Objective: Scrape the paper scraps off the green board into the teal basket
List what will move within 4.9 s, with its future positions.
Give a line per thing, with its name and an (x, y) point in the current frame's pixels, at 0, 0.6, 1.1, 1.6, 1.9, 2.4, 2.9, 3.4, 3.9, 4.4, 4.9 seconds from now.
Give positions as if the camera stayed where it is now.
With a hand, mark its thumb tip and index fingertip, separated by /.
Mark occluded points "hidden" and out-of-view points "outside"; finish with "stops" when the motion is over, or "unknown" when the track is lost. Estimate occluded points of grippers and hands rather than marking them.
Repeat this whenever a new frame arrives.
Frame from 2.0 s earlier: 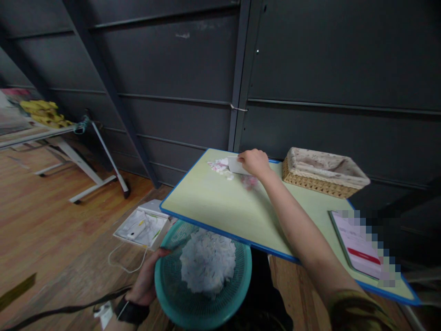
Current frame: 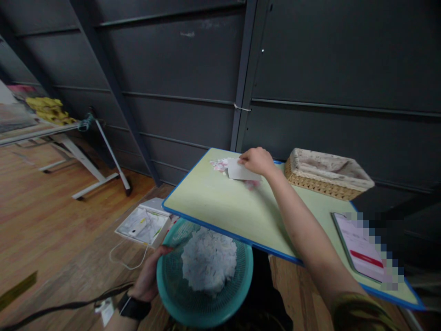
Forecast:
white scraper card: (241, 171) (234, 168) (233, 168) (244, 173) (239, 173) (244, 172) (231, 187) (224, 228) (221, 227) (242, 160) (245, 163)
teal plastic basket: (205, 271) (205, 271) (205, 271) (205, 271) (205, 271) (206, 269) (208, 261) (208, 263) (208, 265) (208, 270) (211, 270)
left hand: (177, 252)/(178, 251) (178, 251)/(177, 252) (178, 252)/(178, 253) (178, 252)/(178, 251) (178, 251)/(179, 249) (180, 249)/(184, 242) (182, 244)/(184, 240) (179, 245)/(182, 245) (178, 247)/(182, 247) (181, 251)/(182, 254) (184, 251)/(184, 253)
right hand: (242, 161)/(240, 160) (239, 161)/(237, 161) (238, 161)/(236, 162) (244, 163)/(241, 161) (240, 165)/(237, 162) (246, 165)/(246, 163) (241, 193)/(239, 192) (244, 236)/(230, 230) (242, 229)/(232, 221) (249, 156)/(246, 156) (250, 157)/(246, 157)

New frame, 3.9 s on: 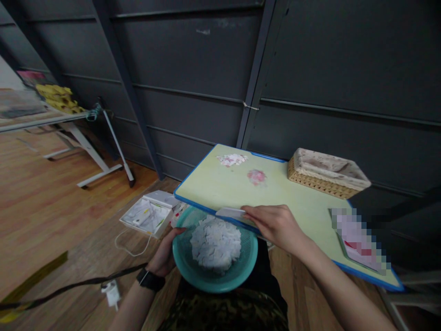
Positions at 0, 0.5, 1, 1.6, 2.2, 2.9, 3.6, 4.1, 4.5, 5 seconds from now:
white scraper card: (230, 213) (248, 156) (251, 159) (252, 162) (254, 165) (248, 169) (246, 182) (241, 191) (235, 196) (233, 215)
right hand: (250, 216)/(240, 209) (255, 152)/(252, 152) (256, 153)/(252, 153) (255, 154)/(252, 154) (254, 154)/(252, 154) (254, 164)/(252, 168) (251, 173)/(251, 181) (250, 187)/(247, 192) (247, 200)/(241, 198) (249, 222)/(241, 215)

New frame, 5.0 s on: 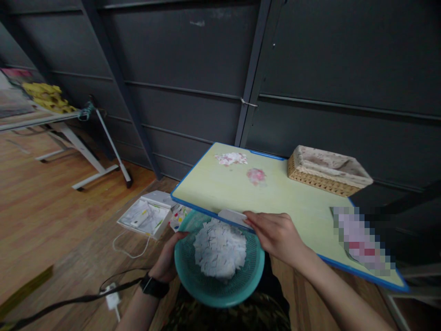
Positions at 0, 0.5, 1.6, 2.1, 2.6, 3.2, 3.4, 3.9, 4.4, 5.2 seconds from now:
white scraper card: (233, 218) (255, 170) (250, 165) (252, 156) (252, 160) (251, 169) (251, 173) (251, 172) (247, 178) (243, 186)
right hand: (250, 224)/(241, 217) (266, 166)/(262, 163) (252, 156)/(248, 156) (258, 150)/(254, 149) (258, 153)/(255, 154) (251, 159)/(247, 160) (249, 162)/(246, 163) (248, 163)/(247, 165) (244, 170)/(245, 173) (238, 178)/(238, 179)

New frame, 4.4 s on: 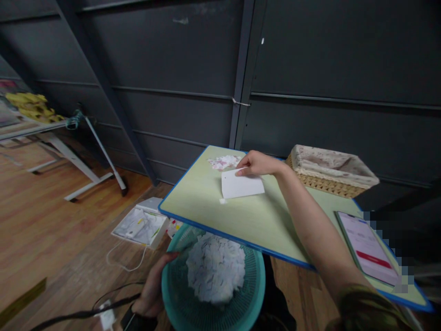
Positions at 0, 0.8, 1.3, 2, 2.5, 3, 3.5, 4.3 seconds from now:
white scraper card: (242, 185) (237, 194) (232, 207) (243, 196) (242, 157) (233, 162) (235, 162) (239, 162)
right hand: (238, 176)/(240, 179) (231, 186)/(232, 186) (229, 198)/(228, 196) (238, 184)/(235, 183) (247, 150)/(245, 150) (237, 159)/(235, 159) (238, 158)/(236, 158) (243, 156)/(241, 156)

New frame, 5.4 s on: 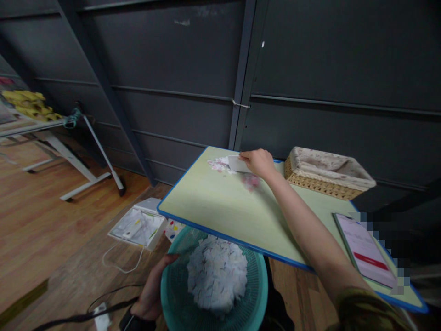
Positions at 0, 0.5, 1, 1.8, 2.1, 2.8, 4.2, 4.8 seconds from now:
white scraper card: (238, 165) (239, 163) (241, 166) (242, 167) (247, 166) (250, 170) (240, 184) (231, 201)
right hand: (242, 157)/(240, 157) (243, 157)/(241, 156) (244, 157)/(242, 157) (244, 157)/(241, 157) (248, 156)/(245, 156) (249, 157)/(246, 158) (236, 172)/(231, 172) (226, 190)/(222, 190)

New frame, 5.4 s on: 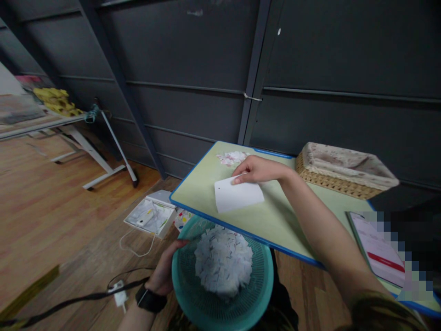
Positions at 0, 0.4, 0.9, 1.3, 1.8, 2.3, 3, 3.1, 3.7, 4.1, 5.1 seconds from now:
white scraper card: (238, 194) (245, 152) (237, 176) (238, 181) (252, 157) (246, 155) (249, 164) (250, 159) (251, 163) (248, 167) (231, 199)
left hand: (190, 243)/(194, 247) (190, 244)/(195, 246) (192, 243)/(197, 234) (190, 245)/(195, 238) (192, 243)/(195, 244) (192, 244)/(195, 244) (193, 243)/(193, 245) (193, 242)/(194, 244) stops
right hand: (233, 183)/(232, 184) (253, 140)/(251, 141) (236, 170)/(235, 166) (247, 181)/(241, 176) (266, 160)/(261, 150) (255, 154)/(252, 150) (258, 158)/(254, 155) (258, 156)/(255, 152) (259, 159)/(255, 155) (255, 162)/(251, 158) (237, 190)/(234, 187)

